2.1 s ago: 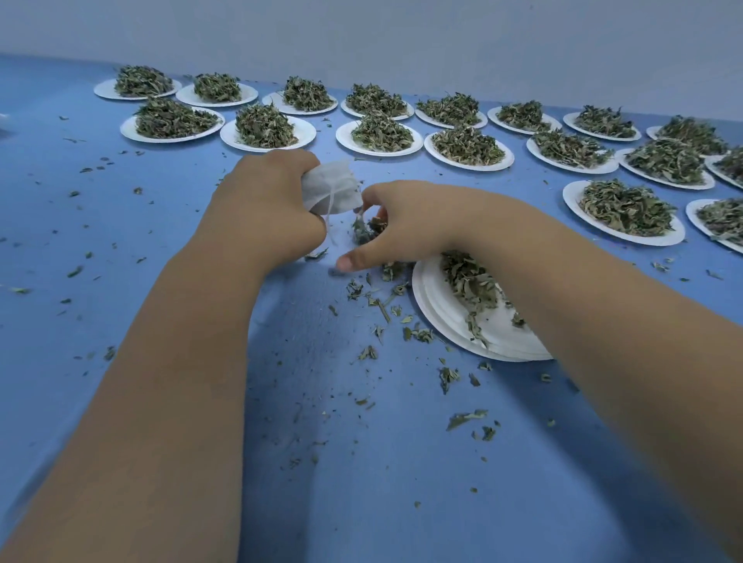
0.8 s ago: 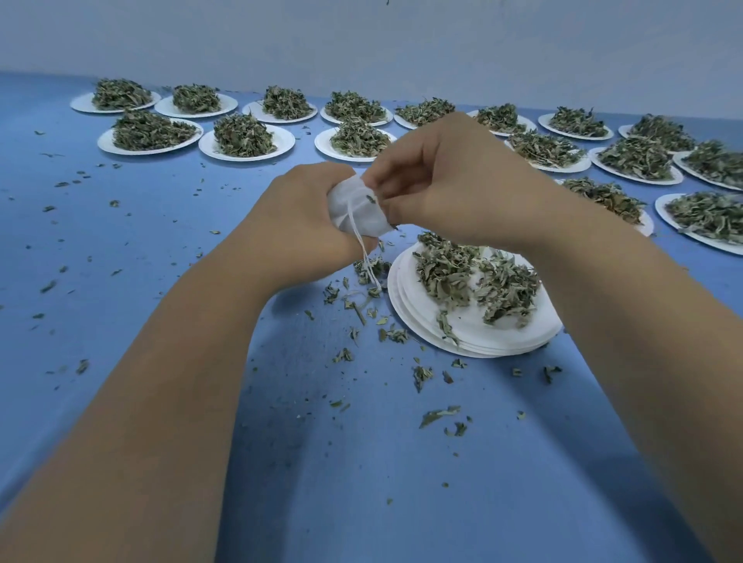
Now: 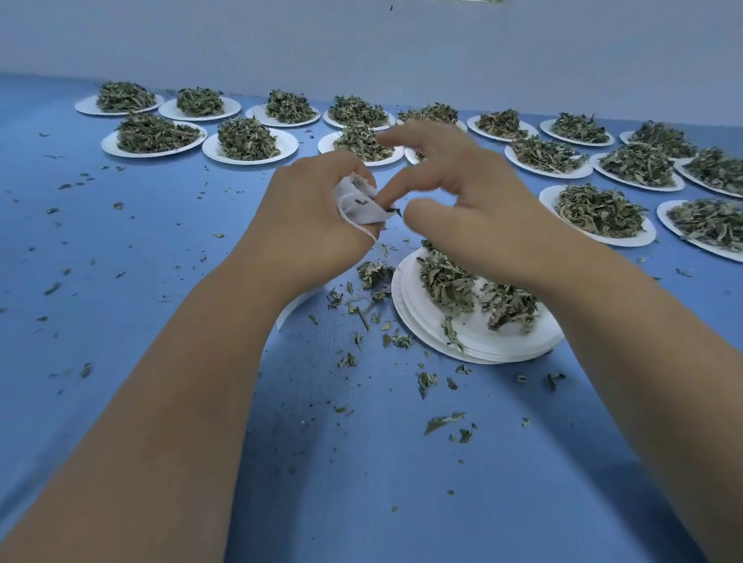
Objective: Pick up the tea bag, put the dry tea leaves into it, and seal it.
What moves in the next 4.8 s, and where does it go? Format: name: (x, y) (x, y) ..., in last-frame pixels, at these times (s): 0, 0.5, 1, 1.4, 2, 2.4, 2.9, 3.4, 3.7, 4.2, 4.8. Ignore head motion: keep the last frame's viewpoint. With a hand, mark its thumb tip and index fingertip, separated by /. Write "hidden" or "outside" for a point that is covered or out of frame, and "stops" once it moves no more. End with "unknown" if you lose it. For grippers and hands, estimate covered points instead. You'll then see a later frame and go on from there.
white drawstring tea bag: (359, 205) (362, 212) (350, 214) (338, 223) (366, 192) (351, 184) (309, 181) (305, 186) (306, 190) (310, 195) (315, 202)
small clump of dry tea leaves: (374, 276) (374, 276) (374, 276) (374, 276) (374, 276) (374, 276) (374, 276) (360, 279) (353, 278) (354, 303) (370, 282)
left hand: (379, 209)/(376, 205) (378, 221)/(394, 200) (380, 250)/(391, 157) (388, 224)/(339, 67) (366, 237)/(360, 213) (346, 225)/(343, 206) (283, 223)/(285, 198) (274, 224)/(278, 202) (275, 226)/(275, 206) (278, 229)/(280, 213) (285, 236)/(286, 218)
right hand: (411, 212)/(372, 215) (361, 227)/(373, 260) (377, 210)/(357, 221) (380, 184)/(379, 210) (438, 129)/(403, 150) (391, 130)/(369, 127) (371, 165)/(360, 173) (347, 282)/(341, 277) (345, 339)/(330, 279) (368, 379)/(318, 310) (373, 288)/(341, 301)

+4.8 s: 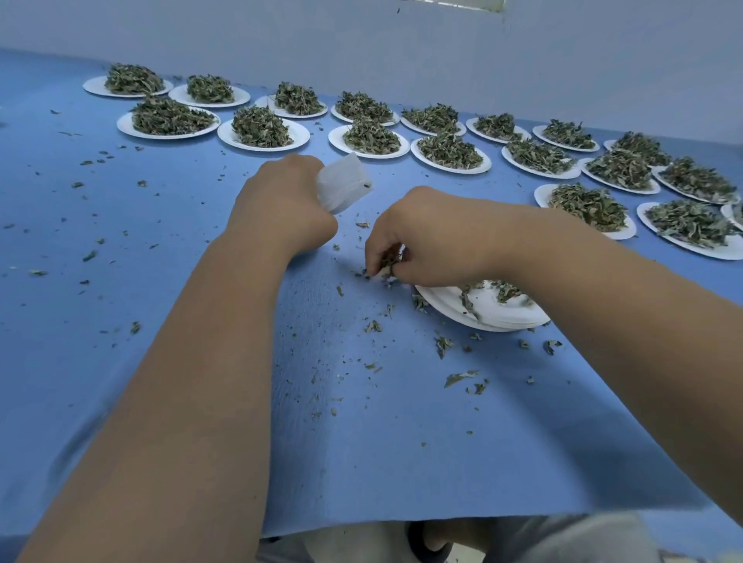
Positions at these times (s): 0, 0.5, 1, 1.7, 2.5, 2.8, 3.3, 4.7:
white drawstring tea bag: (340, 185) (381, 187) (383, 194) (396, 204) (402, 207) stops
small clump of dry tea leaves: (392, 258) (429, 170) (419, 165) (425, 180) (413, 184) (412, 182) (408, 178) hidden
left hand: (310, 215)/(313, 199) (350, 220)/(350, 202) (365, 220)/(362, 205) (401, 231)/(401, 208) (414, 214)/(424, 176) (423, 218)/(405, 163) (398, 180)/(394, 173) (386, 204)/(398, 189)
right hand: (395, 263)/(365, 274) (436, 176)/(422, 159) (427, 174)/(411, 159) (434, 188)/(408, 183) (411, 201)/(417, 194) (410, 196)/(421, 187) (413, 184)/(419, 180) (418, 206)/(420, 204)

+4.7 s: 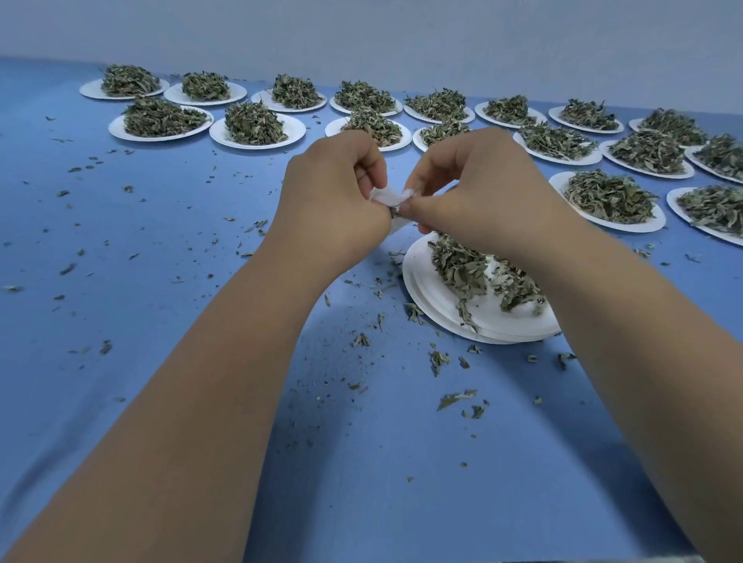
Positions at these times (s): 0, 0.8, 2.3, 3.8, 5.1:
white drawstring tea bag: (391, 207) (395, 236) (400, 214) (458, 195) (460, 202)
bunch of dry tea leaves: (460, 267) (460, 267) (482, 207) (475, 195) (471, 213)
left hand: (374, 205)/(385, 188) (403, 203)/(417, 169) (357, 241)/(362, 215) (445, 181)/(439, 173) (447, 206)/(440, 195)
right hand: (409, 206)/(411, 204) (403, 200)/(396, 195) (466, 217)/(454, 211) (469, 190)/(475, 181) (464, 202)/(478, 190)

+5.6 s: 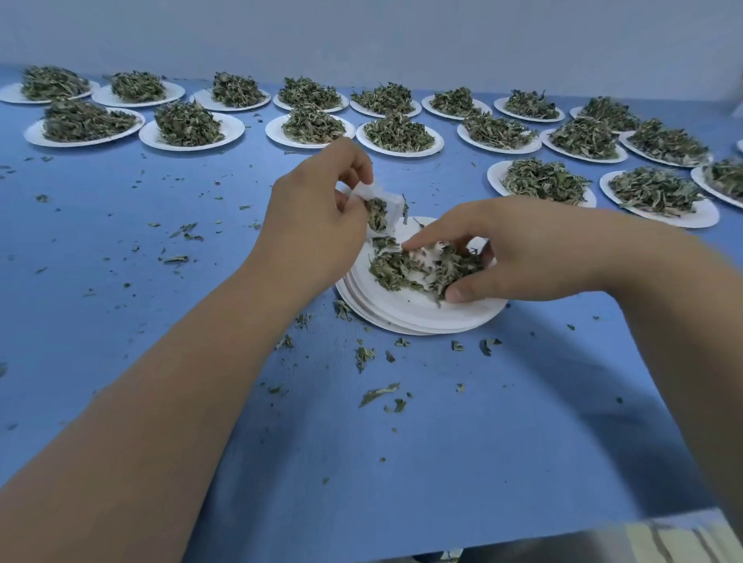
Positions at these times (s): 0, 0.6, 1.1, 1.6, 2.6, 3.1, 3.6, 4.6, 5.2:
white drawstring tea bag: (380, 211) (353, 196) (362, 195) (385, 196) (393, 207) (369, 202) (366, 203) (360, 190) (354, 188)
bunch of dry tea leaves: (439, 269) (400, 263) (412, 196) (406, 221) (404, 251) (404, 251) (409, 254) (376, 197) (368, 190)
left hand: (349, 193)/(370, 181) (347, 178)/(352, 184) (354, 187)/(347, 180) (382, 208)/(385, 202) (381, 215)/(384, 215) (342, 178)/(346, 173) (340, 196)/(349, 174) (355, 175)/(365, 214) (347, 176)/(361, 155)
right hand: (442, 298)/(398, 246) (379, 278)/(358, 256) (383, 203)/(390, 182) (405, 196)/(404, 189) (400, 206)/(396, 200) (417, 223)/(400, 194) (425, 268)/(392, 230) (377, 185)/(367, 188) (388, 191)/(363, 174)

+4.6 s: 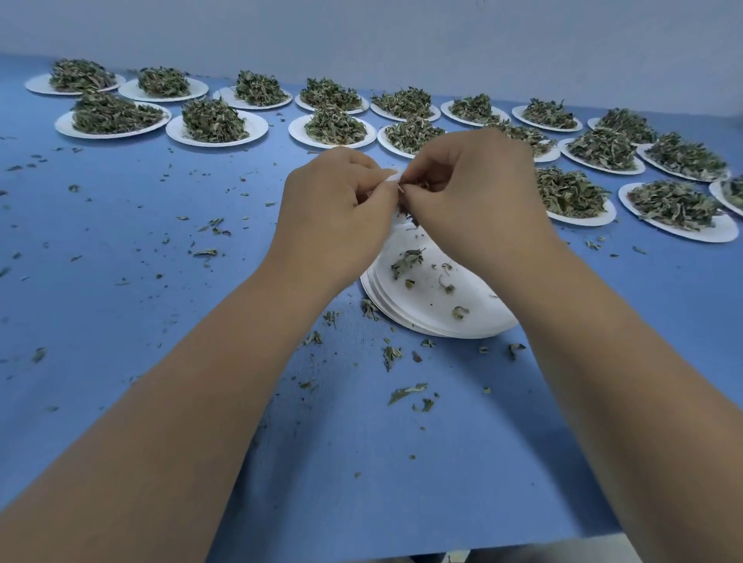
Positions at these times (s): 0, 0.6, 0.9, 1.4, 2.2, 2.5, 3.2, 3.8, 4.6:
white drawstring tea bag: (395, 192) (387, 190) (384, 196) (378, 181) (380, 203) (354, 190) (339, 237) stops
bunch of dry tea leaves: (409, 200) (401, 192) (390, 191) hidden hidden (359, 180) hidden hidden hidden
left hand: (390, 177)/(400, 216) (382, 177)/(395, 158) (376, 178)/(372, 165) (368, 171)/(379, 168) (366, 197)/(384, 181) (326, 166)/(341, 155) (341, 297)/(331, 308) (385, 305)/(359, 310) (323, 340)/(344, 337)
right hand: (409, 187)/(399, 190) (420, 194)/(397, 177) (401, 192)/(389, 197) (386, 175)/(381, 185) (379, 191)/(390, 186) (409, 236)/(416, 222) (429, 325)/(420, 327) (445, 280)/(433, 287) (398, 401)/(354, 376)

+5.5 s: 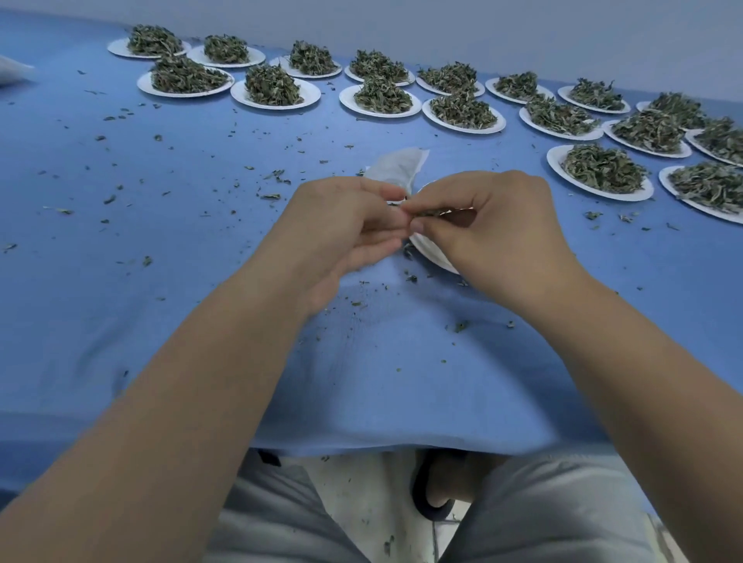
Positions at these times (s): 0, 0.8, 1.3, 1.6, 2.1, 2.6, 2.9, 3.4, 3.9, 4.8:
white drawstring tea bag: (392, 174) (372, 177) (380, 155) (379, 160) (381, 155) (391, 127) (391, 130) (368, 161) (354, 167) (328, 159)
left hand: (399, 218)/(402, 196) (353, 172)/(353, 158) (389, 101)/(394, 84) (375, 117)/(390, 108) (384, 101)/(383, 108) (393, 113)/(393, 122) (396, 118)/(397, 127) (418, 154)/(420, 155) (435, 186)/(429, 178) (420, 164)/(414, 160)
right hand: (417, 224)/(399, 208) (405, 195)/(397, 181) (417, 142)/(402, 133) (398, 143)/(388, 143) (393, 138)/(404, 119) (384, 132)/(402, 134) (393, 136)/(401, 132) (439, 229)/(434, 227) (558, 254)/(563, 239) (550, 268)/(548, 273)

